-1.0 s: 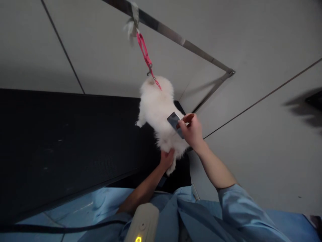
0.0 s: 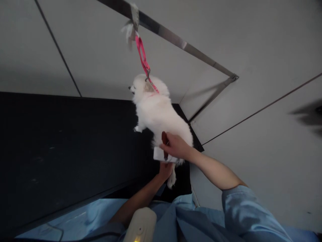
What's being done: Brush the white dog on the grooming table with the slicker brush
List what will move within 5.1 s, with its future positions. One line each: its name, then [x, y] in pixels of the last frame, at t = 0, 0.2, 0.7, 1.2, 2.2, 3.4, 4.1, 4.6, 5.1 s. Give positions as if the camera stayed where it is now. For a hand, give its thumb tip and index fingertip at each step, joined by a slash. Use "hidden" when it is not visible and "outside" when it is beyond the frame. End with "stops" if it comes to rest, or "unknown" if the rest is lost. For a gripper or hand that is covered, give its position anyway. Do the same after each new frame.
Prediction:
slicker brush with wooden handle: [166, 151] [171, 134] [182, 130] [172, 143] [166, 151] [153, 165] [159, 164] [157, 159] [162, 153]
fluffy white dog: [160, 116] [159, 118] [160, 121] [158, 120] [161, 120] [159, 121] [164, 126] [163, 124] hidden
left hand: [174, 157]/[169, 151] [173, 157]/[169, 152] [172, 155]/[169, 155] [174, 159]/[170, 156] [176, 167]/[172, 165] [150, 121]/[156, 127] [154, 129]/[163, 136] [159, 137]/[162, 139] unknown
right hand: [165, 136]/[169, 135] [170, 132]/[174, 131] [180, 128]/[183, 128] [173, 135]/[177, 134] [164, 138]/[167, 136] [155, 160]/[153, 161] [155, 166]/[151, 167] [153, 172]/[148, 172] [153, 168]/[152, 172]

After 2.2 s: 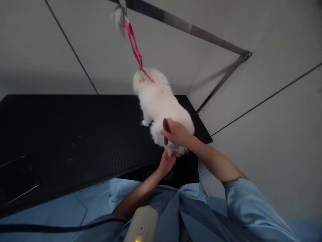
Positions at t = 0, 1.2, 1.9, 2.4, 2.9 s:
slicker brush with wooden handle: [167, 138] [158, 152] [163, 151] [162, 147] [166, 141]
fluffy white dog: [162, 109] [163, 112] [167, 116] [167, 114] hidden
left hand: [178, 153]/[175, 152] [153, 111]/[160, 118] [158, 119]/[166, 125] [164, 127]/[166, 129] unknown
right hand: [164, 125]/[168, 123] [158, 147]/[158, 148] [159, 153]/[156, 153] [158, 158]/[154, 158] [157, 154]/[157, 158]

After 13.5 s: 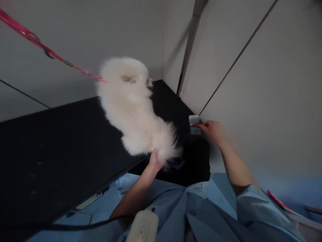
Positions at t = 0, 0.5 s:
slicker brush with wooden handle: [195, 125] [174, 149]
right hand: [190, 130]/[194, 133] [187, 137]/[190, 139]

